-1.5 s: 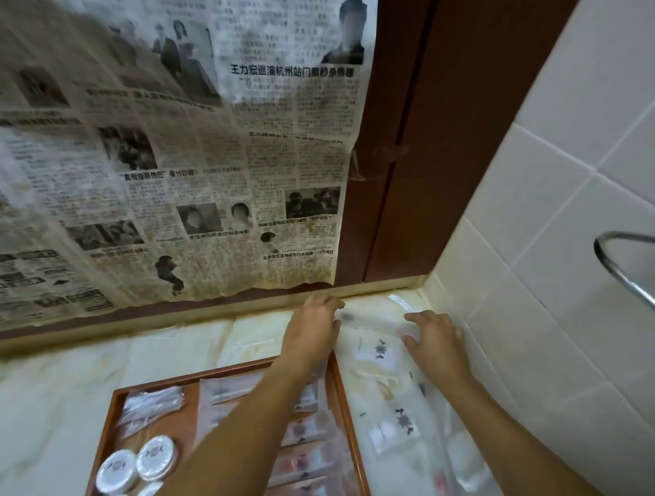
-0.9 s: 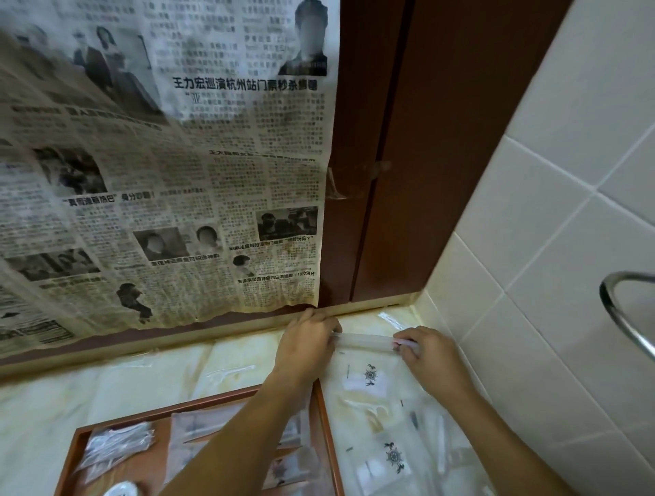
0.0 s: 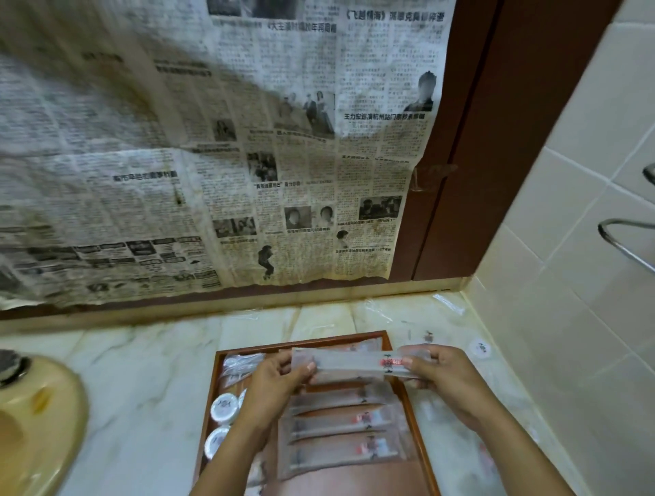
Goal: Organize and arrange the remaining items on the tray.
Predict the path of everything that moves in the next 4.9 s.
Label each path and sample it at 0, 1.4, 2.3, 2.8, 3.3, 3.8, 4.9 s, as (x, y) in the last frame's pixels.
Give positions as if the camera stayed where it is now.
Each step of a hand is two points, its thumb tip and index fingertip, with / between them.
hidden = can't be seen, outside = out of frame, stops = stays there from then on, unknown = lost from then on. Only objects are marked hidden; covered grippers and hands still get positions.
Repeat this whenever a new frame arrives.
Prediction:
wrapped toothbrush packet: (358, 362) (319, 478) (339, 490) (342, 495) (344, 493) stops
left hand: (312, 366)/(316, 361) (250, 475)/(256, 481) (274, 494)/outside outside/(275, 495) (283, 494)/(282, 478) (278, 486)/(281, 464) outside/(285, 480)
right hand: (404, 361)/(398, 355) (384, 481)/(382, 462) (406, 485)/(400, 471) (400, 479)/(391, 461) (403, 477)/(395, 458) (399, 488)/(397, 460) outside/(392, 479)

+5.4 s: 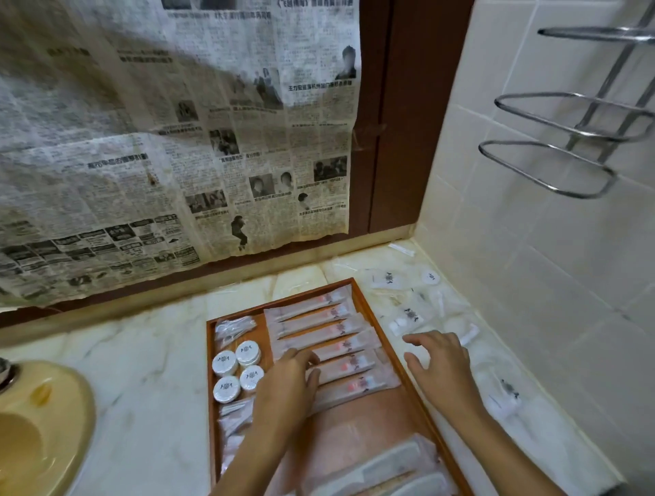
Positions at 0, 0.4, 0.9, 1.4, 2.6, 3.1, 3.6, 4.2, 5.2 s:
small frosted sachet with logo: (408, 317) (408, 317) (413, 313) (402, 294) outside outside outside outside hidden
left hand: (318, 362)/(320, 352) (378, 309)/(378, 304) (404, 309)/(396, 294) (398, 278)/(399, 280) outside outside outside outside (313, 372)/(327, 366)
right hand: (408, 356)/(403, 340) (430, 306)/(434, 294) (427, 306)/(423, 294) (411, 282)/(407, 278) (267, 477)/(261, 477) outside/(266, 491) outside/(279, 485) outside (398, 359)/(386, 344)

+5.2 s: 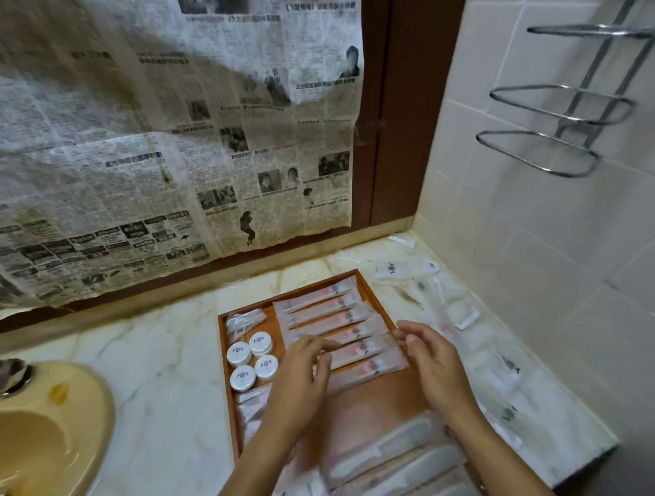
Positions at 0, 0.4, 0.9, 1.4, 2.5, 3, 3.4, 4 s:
small frosted sachet with logo: (390, 269) (390, 269) (396, 270) hidden (391, 254) (358, 271) (311, 333) (287, 464)
left hand: (331, 352)/(343, 346) (380, 286)/(389, 281) (395, 257)/(399, 252) (408, 267)/(404, 257) (380, 232)/(384, 235) (340, 275)/(342, 274) (282, 353)/(281, 343) (253, 487)/(251, 450)
right hand: (409, 336)/(397, 324) (415, 300)/(413, 285) (402, 311)/(403, 293) (399, 310)/(403, 290) (396, 300)/(403, 282) (391, 272)/(379, 271) (331, 323)/(326, 328) (302, 454)/(301, 416)

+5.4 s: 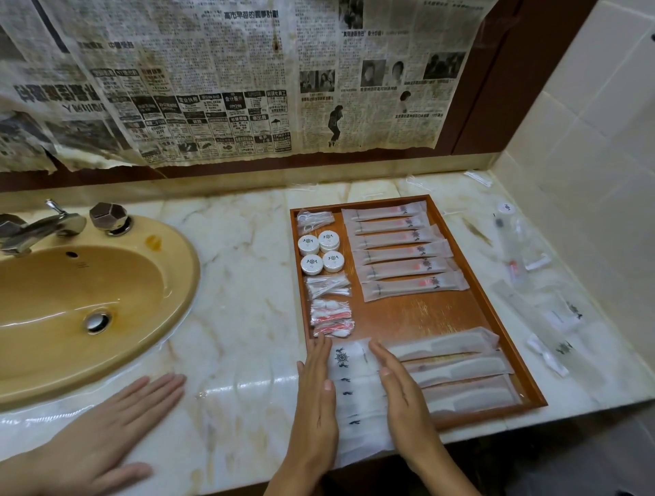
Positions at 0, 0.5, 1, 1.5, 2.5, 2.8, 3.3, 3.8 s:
wrapped white comb: (545, 330) (545, 330) (545, 330) (545, 330) (542, 333) (547, 334) (520, 291) (436, 310)
left hand: (214, 441)/(219, 369) (318, 355)/(334, 350) (316, 353)/(332, 355) (381, 310)/(389, 302) (508, 289)/(523, 287) (511, 293)/(518, 290) (473, 276)/(482, 273) (388, 321)/(397, 316)
right hand: (382, 367)/(368, 343) (372, 350)/(362, 335) (372, 352)/(362, 342) (453, 331)/(444, 315) (575, 368)/(582, 353) (588, 361)/(587, 357) (581, 307)/(582, 306) (487, 309)/(480, 304)

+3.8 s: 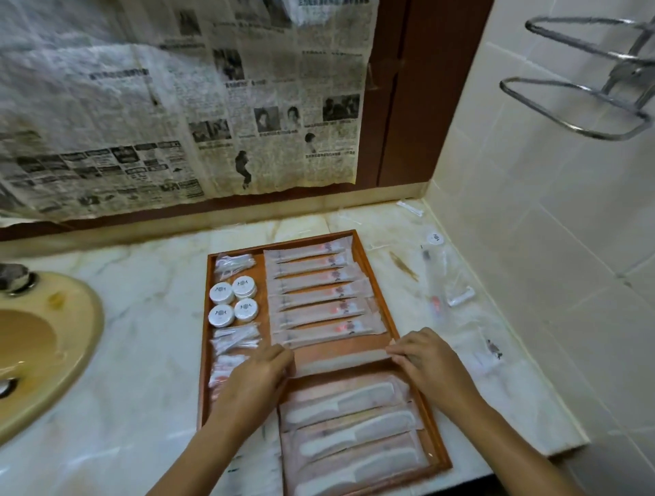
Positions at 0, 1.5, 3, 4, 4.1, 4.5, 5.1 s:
wrapped white comb: (341, 362) (339, 381) hidden (337, 381) stops
wrapped toothbrush packet: (433, 282) (433, 282) (430, 282) (362, 285) (356, 289) (334, 314) (312, 323)
left hand: (285, 380)/(290, 377) (307, 419)/(310, 387) (425, 259)/(421, 271) (320, 285)/(320, 278) (310, 291)/(310, 282) (289, 307)/(289, 295) (252, 315)/(253, 302)
right hand: (393, 358)/(387, 353) (379, 395)/(371, 371) (446, 307)/(447, 297) (430, 271)/(431, 264) (415, 277)/(415, 273) (393, 305)/(390, 308) (368, 324)/(363, 333)

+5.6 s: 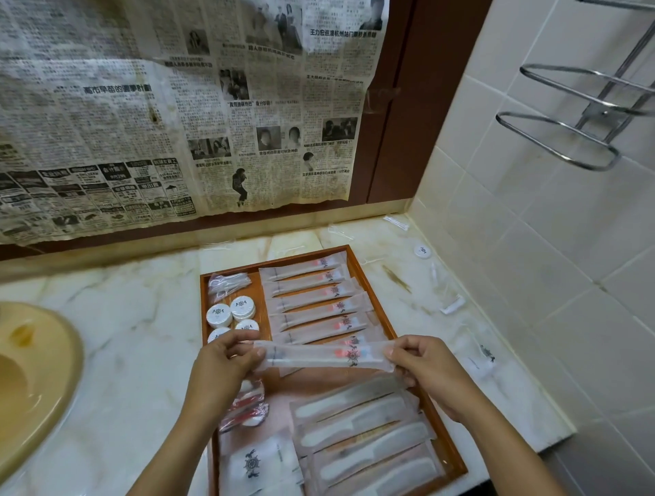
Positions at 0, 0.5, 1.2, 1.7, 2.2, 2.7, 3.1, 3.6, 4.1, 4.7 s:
wrapped toothbrush packet: (322, 355) (340, 373) (346, 368) (349, 367) (350, 367) (367, 361) (429, 344) stops
small frosted sachet with logo: (479, 357) (479, 357) (479, 357) (479, 357) (479, 357) (479, 357) (479, 357) (479, 357) (488, 357) (488, 338)
left hand: (260, 352)/(261, 337) (285, 371)/(281, 366) (276, 366)/(281, 353) (286, 387)/(289, 372) (291, 386)/(293, 368) (310, 362)/(309, 345) (400, 324)/(402, 319) (470, 350)/(465, 339) (477, 356)/(478, 356) (458, 315)/(457, 303)
right hand: (386, 351)/(384, 359) (394, 350)/(391, 343) (383, 358)/(377, 348) (389, 368)/(386, 366) (399, 372)/(385, 368) (400, 356)/(392, 352) (459, 364)/(458, 350) (506, 380)/(513, 369) (503, 357)/(503, 358) (512, 335)/(508, 329)

